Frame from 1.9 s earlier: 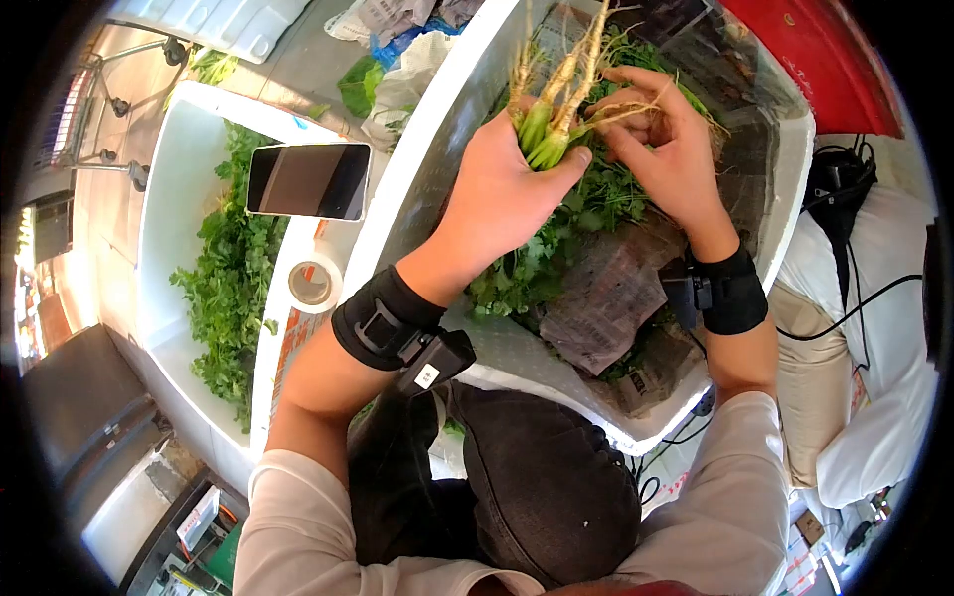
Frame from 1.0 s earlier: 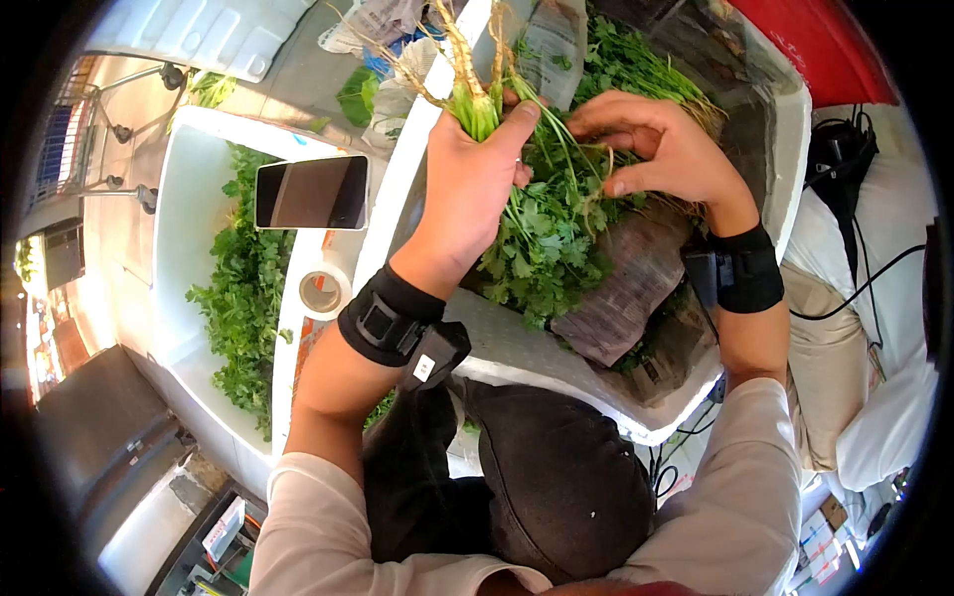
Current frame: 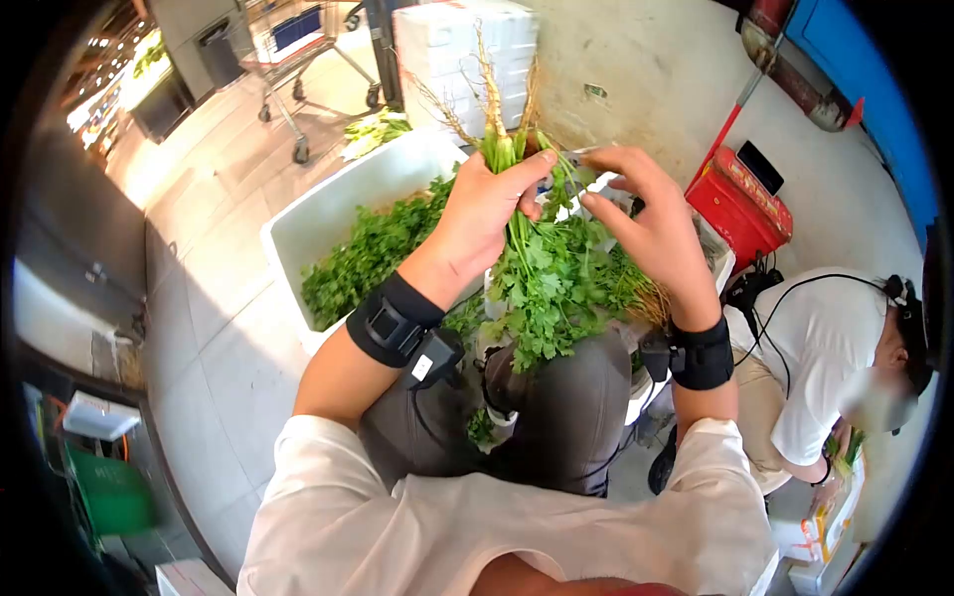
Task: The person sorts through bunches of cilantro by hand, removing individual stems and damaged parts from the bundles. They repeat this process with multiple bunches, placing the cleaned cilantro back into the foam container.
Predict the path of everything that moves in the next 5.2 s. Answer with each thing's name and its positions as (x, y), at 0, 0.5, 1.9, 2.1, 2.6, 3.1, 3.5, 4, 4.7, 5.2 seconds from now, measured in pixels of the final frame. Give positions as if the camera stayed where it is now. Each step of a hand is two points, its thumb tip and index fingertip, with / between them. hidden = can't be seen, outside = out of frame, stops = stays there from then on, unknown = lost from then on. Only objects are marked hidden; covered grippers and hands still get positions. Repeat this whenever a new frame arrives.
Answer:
bunch of cilantro with roots: (525, 223) (412, 266) (433, 247) (431, 246) (439, 241) (445, 245) (444, 245) (446, 240) (442, 237) (452, 240)
left hand: (544, 149)/(541, 150) (401, 189)/(405, 186) (444, 192)/(444, 190) (440, 191)/(442, 193) (450, 196)/(452, 203) (454, 201)/(452, 202) (457, 203)/(453, 202) (461, 207)/(455, 199) (456, 198)/(452, 195) (464, 203)/(464, 198)
right hand: (590, 196)/(593, 155) (438, 208)/(429, 182) (480, 206)/(474, 202) (471, 210)/(460, 203) (466, 209)/(469, 198) (476, 203)/(476, 196) (474, 211)/(469, 194) (479, 206)/(471, 192) (476, 206)/(466, 191) (493, 168)/(489, 157)

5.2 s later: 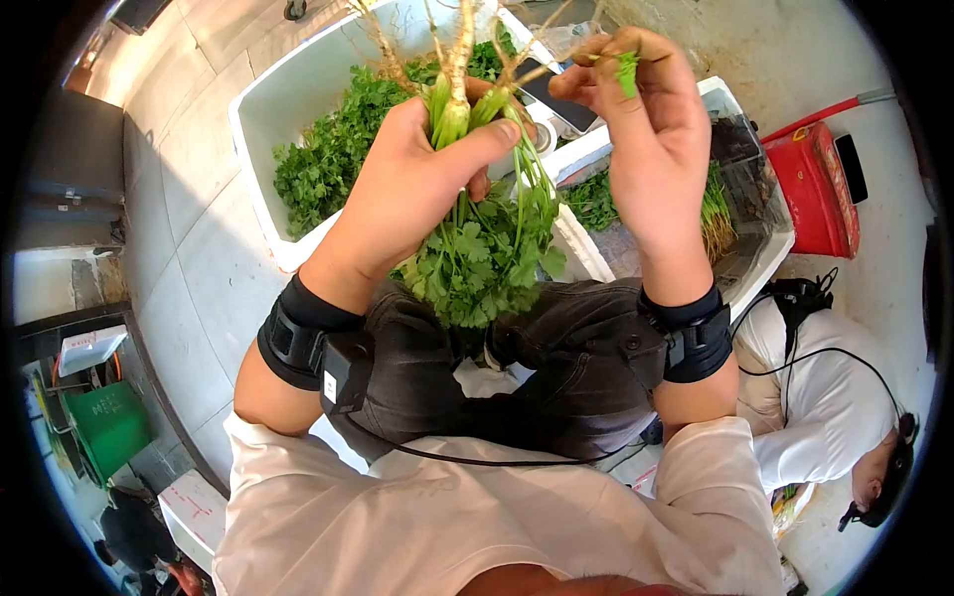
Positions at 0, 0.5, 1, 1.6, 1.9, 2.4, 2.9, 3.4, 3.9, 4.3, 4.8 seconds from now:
bunch of cilantro with roots: (474, 186) (454, 179) (460, 174) (464, 181) (463, 184) (443, 170) (443, 172) (439, 172) (441, 169) (452, 177) (466, 181)
left hand: (511, 120)/(511, 103) (481, 86)/(472, 84) (482, 90)/(484, 82) (500, 115)/(486, 95) (511, 123)/(498, 106) (450, 79)/(451, 74) (453, 79)/(454, 75) (456, 78)/(451, 70) (475, 95)/(459, 87) (494, 104)/(478, 107) (515, 129)/(503, 110)
right hand: (594, 70)/(588, 43) (557, 99)/(532, 72) (525, 127)/(523, 102) (532, 127)/(537, 105) (530, 124)/(538, 102) (562, 118)/(552, 98) (530, 134)/(533, 114) (514, 145)/(513, 107) (527, 128)/(519, 109) (529, 129)/(515, 135) (532, 127)/(533, 119)

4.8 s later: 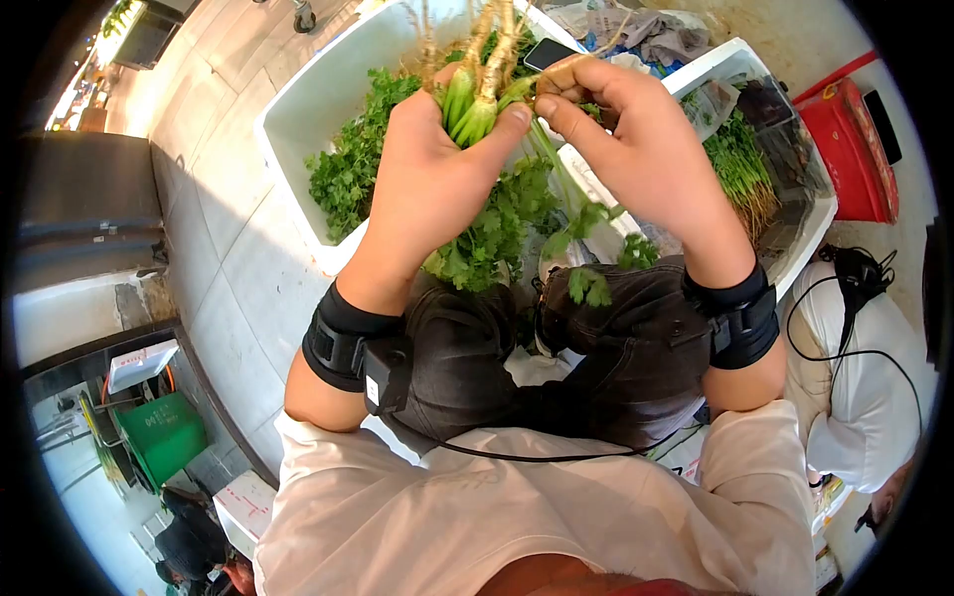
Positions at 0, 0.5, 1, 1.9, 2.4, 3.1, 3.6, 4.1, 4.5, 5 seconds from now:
bunch of cilantro with roots: (484, 167) (491, 174) (483, 172) (471, 165) (462, 167) (468, 157) (485, 158) (503, 144) (482, 135) (520, 152)
left hand: (526, 109)/(513, 92) (538, 116)/(530, 103) (509, 86)/(505, 86) (483, 69)/(486, 70) (491, 62)/(491, 51) (527, 99)/(520, 82) (473, 49)/(493, 64) (519, 66)/(519, 55) (477, 35)/(500, 43) (467, 43)/(524, 36)
right hand: (544, 105)/(546, 97) (550, 96)/(545, 72) (549, 108)/(545, 81) (589, 91)/(577, 76) (554, 88)/(529, 83) (568, 59)/(539, 53) (527, 102)/(511, 93) (525, 102)/(522, 84) (488, 142)/(489, 83) (506, 102)/(504, 85)

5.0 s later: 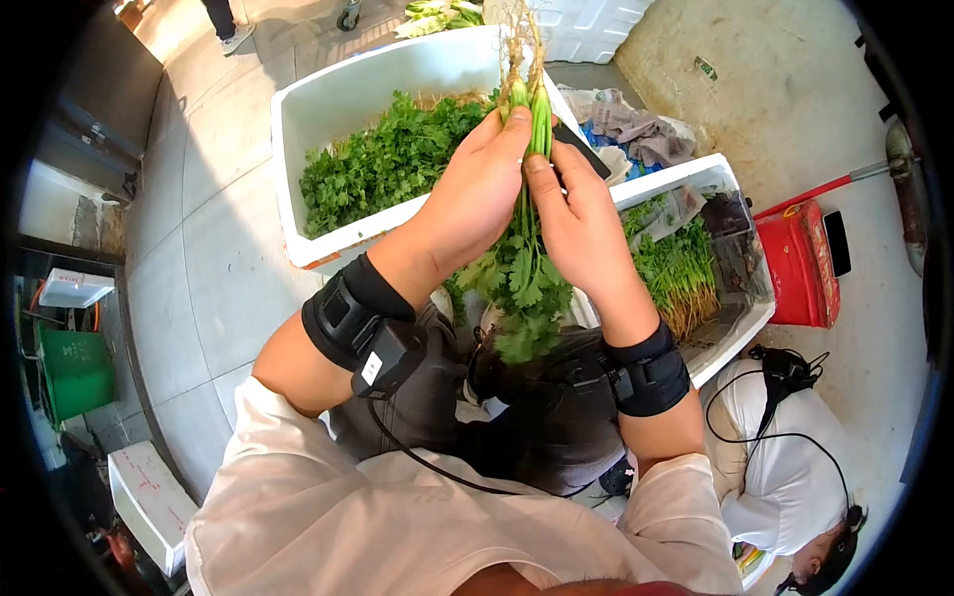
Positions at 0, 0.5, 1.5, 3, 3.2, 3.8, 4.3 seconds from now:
bunch of cilantro with roots: (526, 201) (530, 201) (526, 170) (664, 169) (668, 174) (677, 229) (669, 271)
left hand: (520, 105)/(560, 115) (511, 104)/(551, 120) (574, 144)/(565, 97) (678, 137)/(673, 140) (687, 150)/(682, 155) (694, 226)/(687, 229) (685, 278)/(680, 269)
right hand: (530, 160)/(530, 146) (532, 164)/(519, 159) (529, 164)/(530, 126) (593, 269)/(591, 251) (553, 266)/(550, 258) (692, 294)/(695, 286) (691, 287)/(698, 284)

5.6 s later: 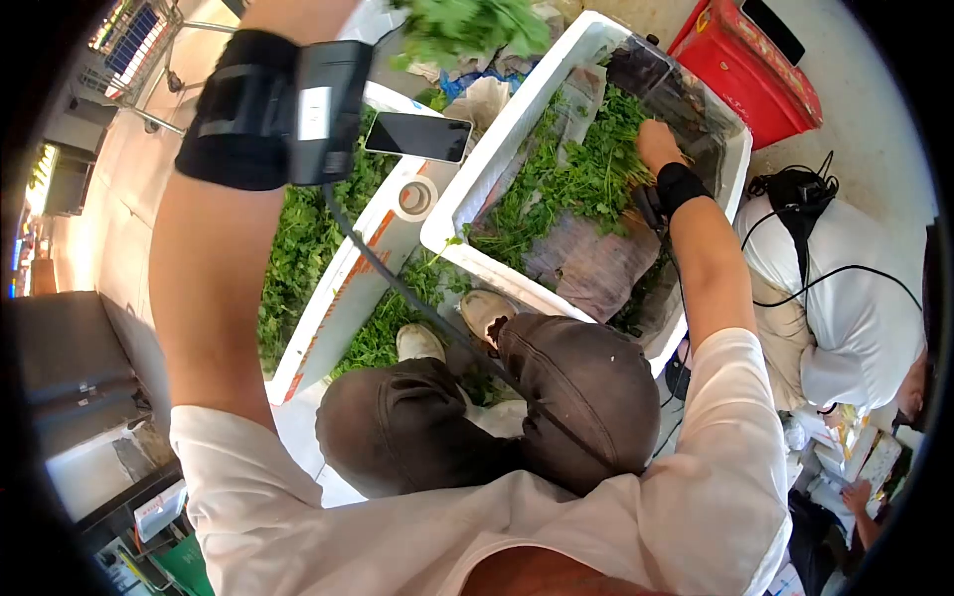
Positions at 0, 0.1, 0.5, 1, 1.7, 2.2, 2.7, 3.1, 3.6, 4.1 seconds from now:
bunch of cilantro with roots: (445, 38) (425, 25) (555, 105) (579, 138) (571, 172) (573, 165) (573, 168) (573, 167) (573, 166) (569, 159)
single cilantro stalk with root: hidden hidden (649, 131) (654, 137) (610, 169) (604, 159) stops

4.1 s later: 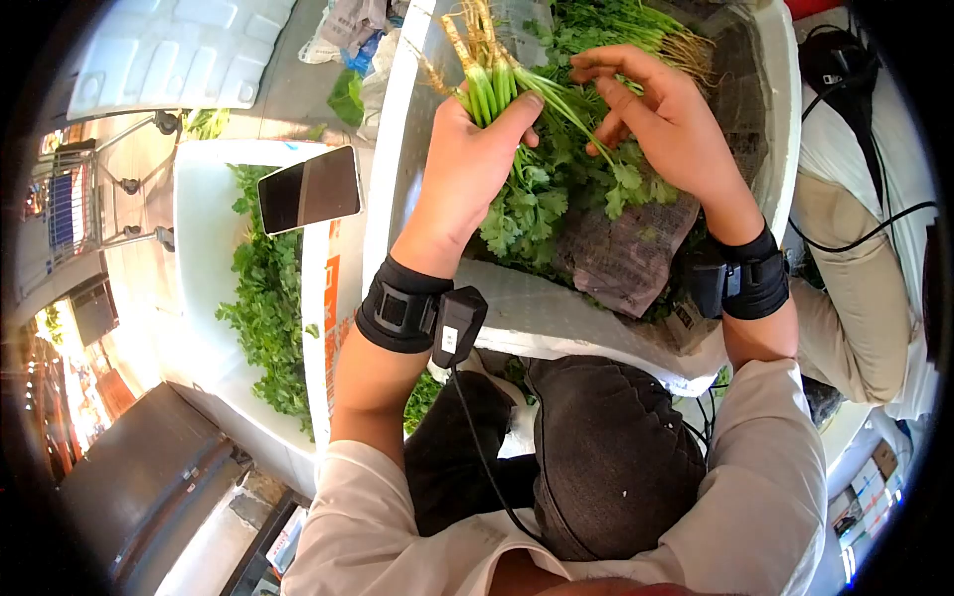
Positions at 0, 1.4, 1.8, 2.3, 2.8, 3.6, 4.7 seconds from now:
bunch of cilantro with roots: (507, 142) (497, 141) (506, 145) (509, 141) (516, 143) (510, 143) (532, 157)
single cilantro stalk with root: (566, 110) (547, 131) (551, 136) (555, 141) (566, 134) (557, 138) (575, 180)
left hand: (536, 96)/(537, 101) (517, 75)/(524, 71) (529, 80)/(534, 74) (536, 86)/(537, 81) (547, 89)/(549, 86) (542, 84)/(538, 94) (585, 149)/(571, 145)
right hand: (591, 95)/(575, 60) (596, 99)/(573, 89) (578, 128)/(559, 103) (584, 117)/(570, 103) (578, 122)/(579, 104) (574, 114)/(571, 93) (590, 90)/(582, 69)

